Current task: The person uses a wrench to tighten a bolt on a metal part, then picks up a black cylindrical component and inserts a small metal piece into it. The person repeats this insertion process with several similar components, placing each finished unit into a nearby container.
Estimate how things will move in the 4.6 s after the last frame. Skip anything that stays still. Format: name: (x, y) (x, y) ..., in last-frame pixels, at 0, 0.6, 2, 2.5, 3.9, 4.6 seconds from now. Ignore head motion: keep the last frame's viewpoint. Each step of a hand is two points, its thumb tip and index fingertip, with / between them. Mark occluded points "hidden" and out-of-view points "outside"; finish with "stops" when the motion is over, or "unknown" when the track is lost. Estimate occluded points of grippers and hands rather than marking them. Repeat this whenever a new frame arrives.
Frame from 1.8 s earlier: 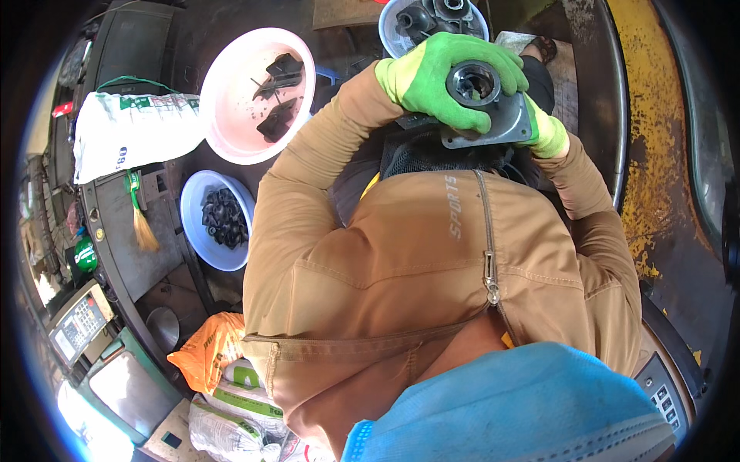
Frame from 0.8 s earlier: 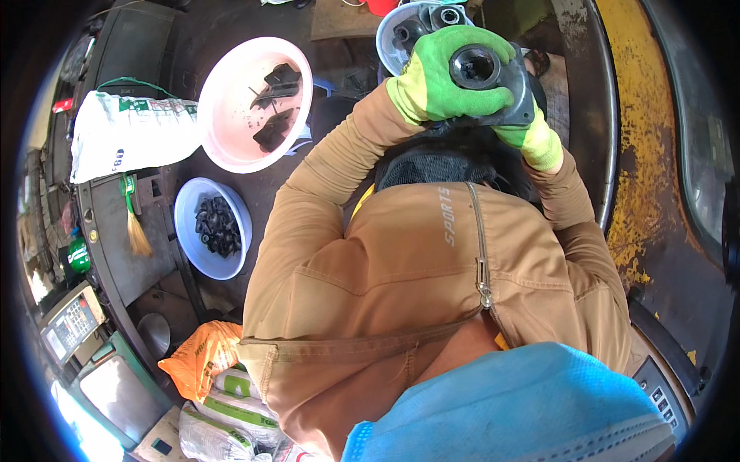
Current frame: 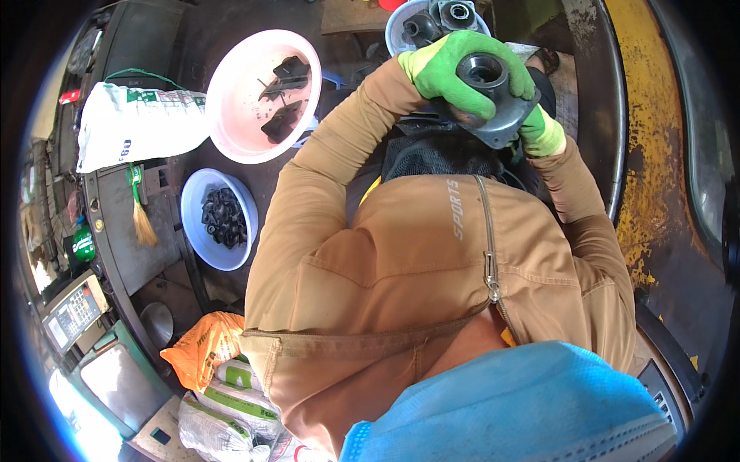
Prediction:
black flanged funnel-shaped part: (490, 95) (501, 95) (500, 102) (498, 65) (491, 91) (465, 103)
left hand: (489, 115)/(515, 93) (509, 122)/(527, 85) (499, 133)/(527, 98) (518, 94)/(521, 43) (498, 107)/(513, 71) (452, 133)/(503, 100)
right hand: (469, 114)/(465, 70) (477, 119)/(471, 71) (470, 131)/(462, 85) (488, 81)/(487, 55) (458, 125)/(461, 69) (476, 67)/(448, 74)

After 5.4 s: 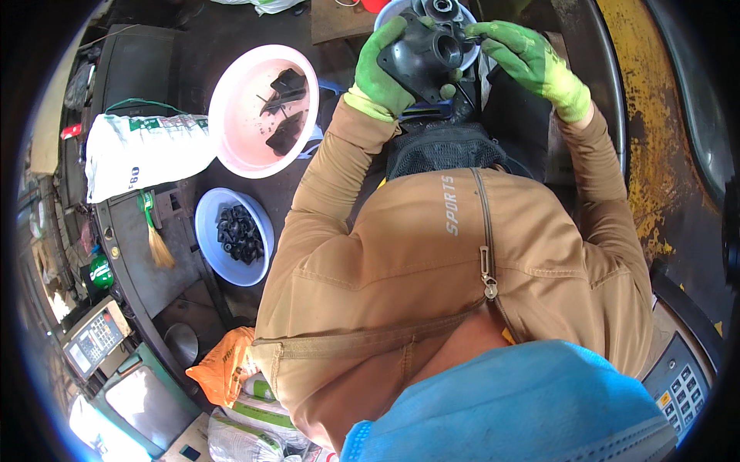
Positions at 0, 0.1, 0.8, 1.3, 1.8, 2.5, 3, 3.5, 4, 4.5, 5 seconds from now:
black flanged funnel-shaped part: (423, 58) (429, 61) (411, 45) (424, 33) (427, 54) (324, 34) (328, 212) hidden hidden hidden hidden
black flanged funnel-shaped part: (441, 8) (441, 8) (441, 8) (441, 8) (441, 8) (441, 8) (441, 8) (441, 8) (441, 8) (441, 2) (466, 52)
green-handled trimming knife: (474, 39) (473, 45) (489, 86) (500, 124) (522, 142) (473, 83) (469, 79) (480, 78) (487, 71) (486, 71) hidden
left hand: (385, 19)/(446, 26) (398, 22)/(450, 29) (386, 35)/(405, 9) (424, 57)/outside (423, 89)/(435, 83) (288, 43)/(297, 11) (330, 219)/(326, 212) (237, 215)/(233, 217) (416, 42)/(410, 32) (441, 10)/outside (472, 69)/(466, 27)
right hand: (489, 47)/(473, 31) (488, 53)/(469, 37) (463, 73)/(448, 50) (460, 57)/(442, 80) (464, 72)/(462, 99) (466, 28)/(450, 30) (455, 50)/(446, 57) (463, 52)/(453, 55) (492, 42)/(477, 40) (489, 47)/(478, 45) (452, 65)/(453, 42)

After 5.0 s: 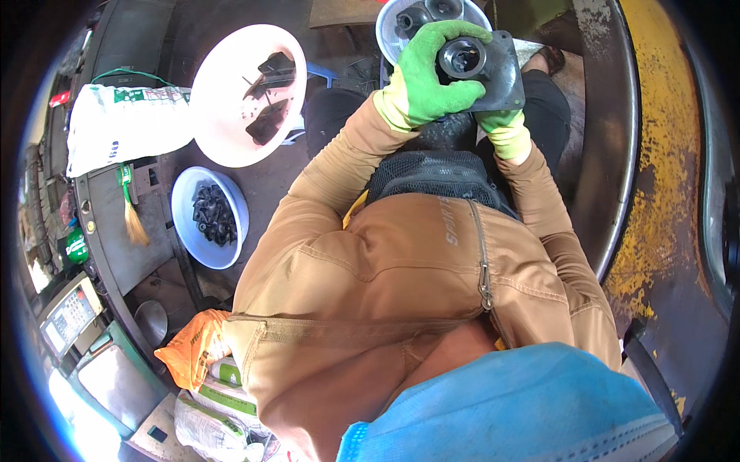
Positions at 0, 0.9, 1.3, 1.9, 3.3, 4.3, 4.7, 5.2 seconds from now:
black flanged funnel-shaped part: (478, 67) (473, 144) (488, 91) (484, 124) (519, 106) (512, 118) (492, 191) (338, 7)
left hand: (481, 88)/(484, 37) (454, 174)/(498, 150) (509, 115)/(506, 59) (489, 142)/(509, 112) (532, 141)/(555, 49) (540, 146)/(535, 88) (479, 228)/(526, 191) outside
right hand: (457, 77)/(464, 50) (449, 124)/(457, 92) (457, 87)/(469, 51) (463, 147)/(453, 106) (473, 110)/(494, 60) (469, 120)/(479, 76) (472, 169)/(475, 116) (640, 239)/(639, 204)

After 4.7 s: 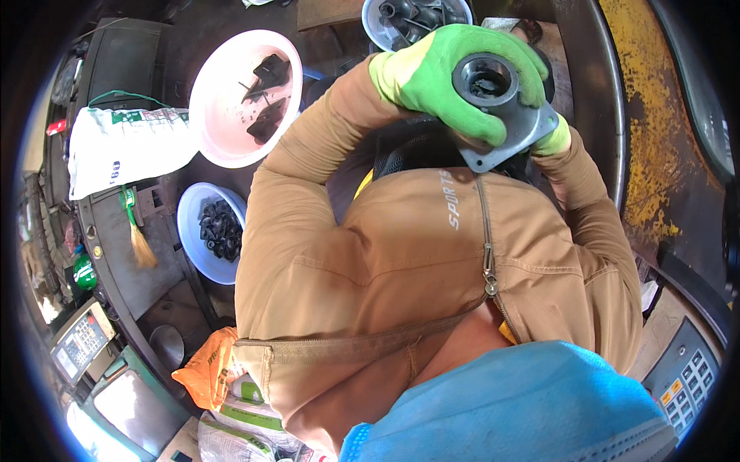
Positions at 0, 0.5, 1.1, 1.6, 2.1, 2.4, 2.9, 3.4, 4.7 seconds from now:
black flanged funnel-shaped part: (496, 103) outside outside (483, 9) (443, 35) (468, 18) (552, 2) (278, 50) (390, 81)
yellow sliding machine door with window: (668, 110) (668, 110) (686, 82) hidden hidden hidden hidden hidden hidden
black molded scrap piece with stem: hidden hidden hidden hidden hidden hidden (597, 12) (295, 77) (248, 116)
left hand: (494, 139)/(526, 99) outside outside outside (438, 9)/(452, 9) (466, 12)/(468, 1) (574, 18)/outside (281, 59)/(291, 58) (395, 71)/(403, 61)
right hand: (474, 101)/(466, 58) (643, 144)/(633, 117) unknown

